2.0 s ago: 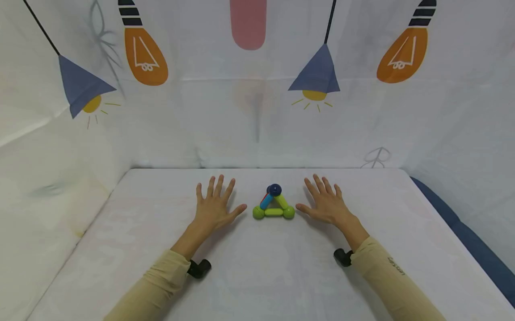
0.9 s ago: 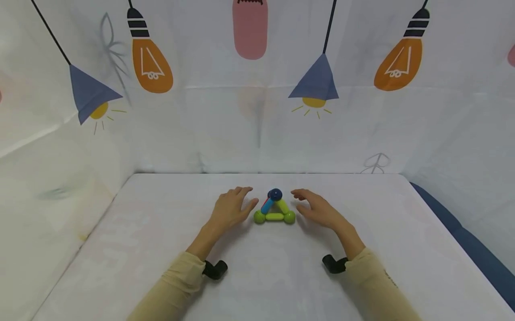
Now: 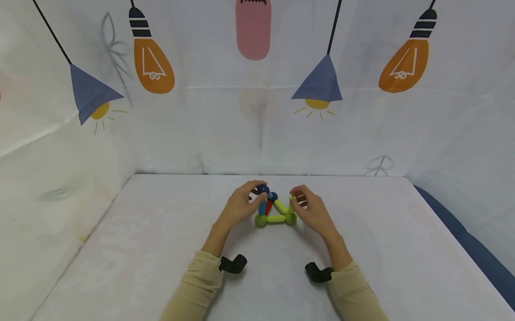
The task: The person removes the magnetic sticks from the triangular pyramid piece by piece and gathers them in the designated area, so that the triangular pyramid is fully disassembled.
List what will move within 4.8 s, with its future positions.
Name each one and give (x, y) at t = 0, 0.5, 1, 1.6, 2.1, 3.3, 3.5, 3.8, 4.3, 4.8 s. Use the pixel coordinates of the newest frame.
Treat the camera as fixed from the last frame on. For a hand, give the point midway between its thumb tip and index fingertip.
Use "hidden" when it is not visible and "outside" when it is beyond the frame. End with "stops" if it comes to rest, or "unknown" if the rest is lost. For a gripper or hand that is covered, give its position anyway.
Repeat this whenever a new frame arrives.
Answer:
dark blue magnetic ball: (262, 191) (243, 207) (242, 207) (240, 207) (238, 212) (241, 203) (251, 187) (258, 183) stops
dark blue magnetic ball: (274, 197) (269, 200) (268, 201) (261, 204) (272, 203) (279, 203) stops
green magnetic ball: (261, 220) (264, 226) (263, 228) (263, 227) (266, 227) (269, 225) (271, 227) stops
green magnetic ball: (291, 218) (293, 218) (304, 218) stops
light blue magnetic stick: (262, 207) (253, 217) (252, 217) (252, 217) (253, 220) (254, 222) (257, 224) stops
light blue magnetic stick: (270, 194) (256, 203) (256, 204) (253, 205) (262, 202) (265, 205) stops
lime green magnetic stick: (292, 204) (305, 215) (309, 218) (317, 222) stops
left hand: (267, 191) (243, 205) (243, 208) (244, 211) (241, 215) (245, 205) (254, 190) (259, 185) (254, 185) (263, 227)
right hand: (292, 199) (310, 212) (280, 205) (254, 207) (261, 201) (256, 227) (264, 230) (267, 232) stops

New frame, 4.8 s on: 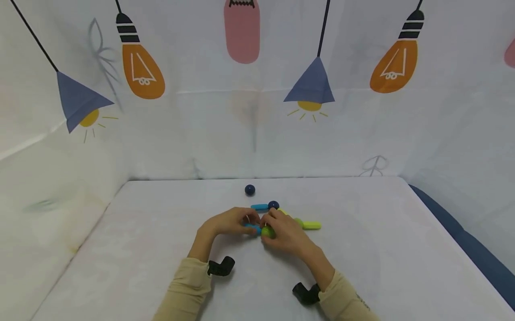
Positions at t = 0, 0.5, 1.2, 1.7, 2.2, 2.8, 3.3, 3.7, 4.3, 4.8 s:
green magnetic ball: (267, 232) (267, 232) (268, 232) (269, 234) (271, 235) (270, 237) (273, 243) stops
light blue magnetic stick: (253, 227) (253, 229) (250, 229) (226, 207) stops
light blue magnetic stick: (259, 207) (259, 207) (259, 207) (259, 207) (259, 207) (259, 207) (260, 214) (259, 214) (240, 208) (226, 212)
red magnetic stick: (263, 220) (263, 220) (263, 220) (263, 220) (263, 220) (263, 220) (272, 227) stops
lime green magnetic stick: (272, 230) (272, 230) (272, 230) (272, 230) (272, 230) (272, 230) (282, 238) stops
left hand: (257, 231) (258, 235) (255, 233) (232, 211) (231, 210) (261, 210) (266, 218) (264, 217) (245, 212) (230, 216)
right hand: (262, 236) (262, 236) (263, 236) (264, 239) (266, 237) (276, 213) (276, 216) (275, 218) (276, 218) (278, 223)

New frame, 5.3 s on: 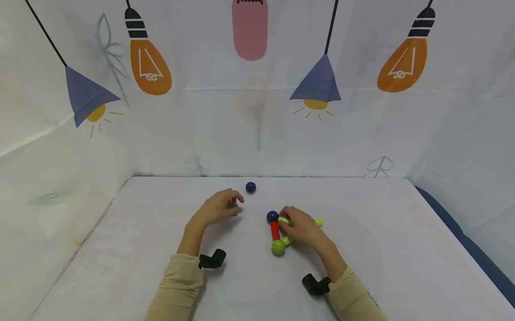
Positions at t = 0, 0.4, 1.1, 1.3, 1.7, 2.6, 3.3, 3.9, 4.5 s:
dark blue magnetic ball: (272, 217) (271, 217) (265, 219) (265, 219) (265, 218) (265, 203) (237, 183) (221, 189) (221, 189)
green magnetic ball: (278, 248) (278, 249) (280, 250) (280, 251) (280, 251) (284, 248) (285, 247) (286, 244) (282, 235)
lime green magnetic stick: (284, 220) (283, 221) (286, 220) hidden hidden hidden hidden (292, 218) (296, 214)
lime green magnetic stick: (319, 223) (317, 222) (319, 221) (320, 221) (320, 221) (320, 221) (320, 221) (325, 222) (330, 226)
left hand: (243, 210) (274, 222) (269, 225) (270, 225) (270, 224) (266, 204) (239, 184) (244, 184) (269, 233)
right hand: (280, 224) (278, 225) (281, 224) (279, 222) (274, 237) (276, 236) (275, 236) (279, 245) (277, 238)

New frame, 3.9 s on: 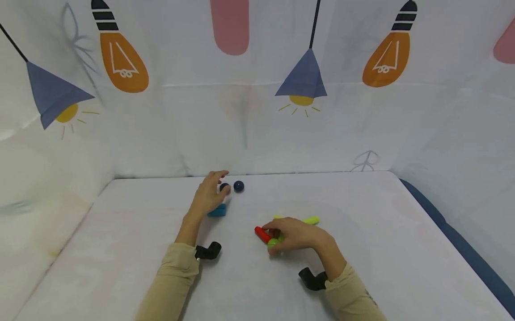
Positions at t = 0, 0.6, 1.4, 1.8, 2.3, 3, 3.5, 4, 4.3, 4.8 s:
green magnetic ball: (274, 243) (270, 234) (266, 234) (265, 235) (265, 235) (265, 237) (259, 236) (259, 232) (249, 217) (226, 186)
red magnetic stick: (262, 235) (257, 231) (252, 234) (251, 237) (223, 223) (216, 221) (214, 220) stops
lime green magnetic stick: hidden hidden hidden hidden hidden (278, 232) (272, 233) (273, 232) (272, 234) (264, 238)
lime green magnetic stick: (311, 221) (316, 225) (314, 231) (314, 232) (317, 233) hidden hidden hidden hidden hidden
left hand: (231, 183) (256, 233) (251, 240) (247, 243) (220, 230) (214, 225) (244, 227) (261, 237) (251, 221) (227, 188)

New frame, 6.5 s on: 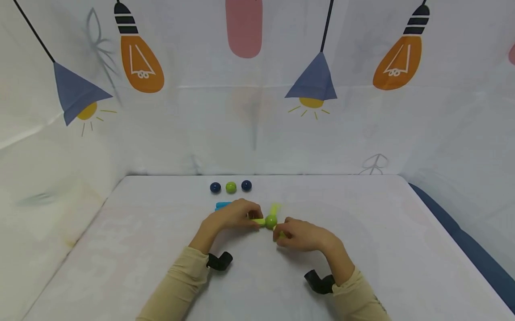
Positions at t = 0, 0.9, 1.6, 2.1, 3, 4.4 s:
green magnetic ball: (271, 221) (276, 225) (276, 228) stops
lime green magnetic stick: (258, 222) (264, 229) (263, 229) (256, 232) (224, 220) (219, 221)
lime green magnetic stick: (274, 210) (271, 218) (271, 220) (266, 220) (267, 220) (266, 228)
left hand: (261, 229) (266, 235) (266, 237) (257, 238) (224, 225) (266, 233)
right hand: (278, 245) (275, 230) (274, 232) stops

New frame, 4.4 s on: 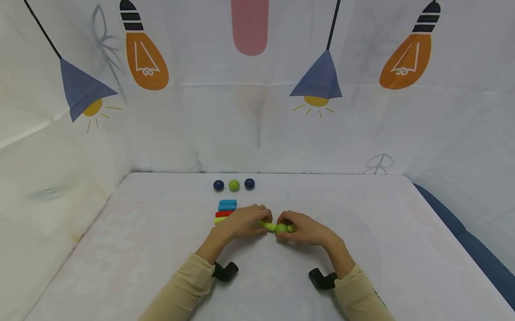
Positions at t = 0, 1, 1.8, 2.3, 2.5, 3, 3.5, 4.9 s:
green magnetic ball: (281, 229) (280, 229) (282, 231) (283, 233) (283, 232) (278, 230) (278, 226) (262, 189)
lime green magnetic stick: (269, 226) (245, 222) (227, 224) (226, 226) (223, 226) (223, 226) (223, 226) hidden
left hand: (269, 231) (242, 227) (221, 228) (225, 225) (245, 222) (281, 235) (279, 227) (269, 195)

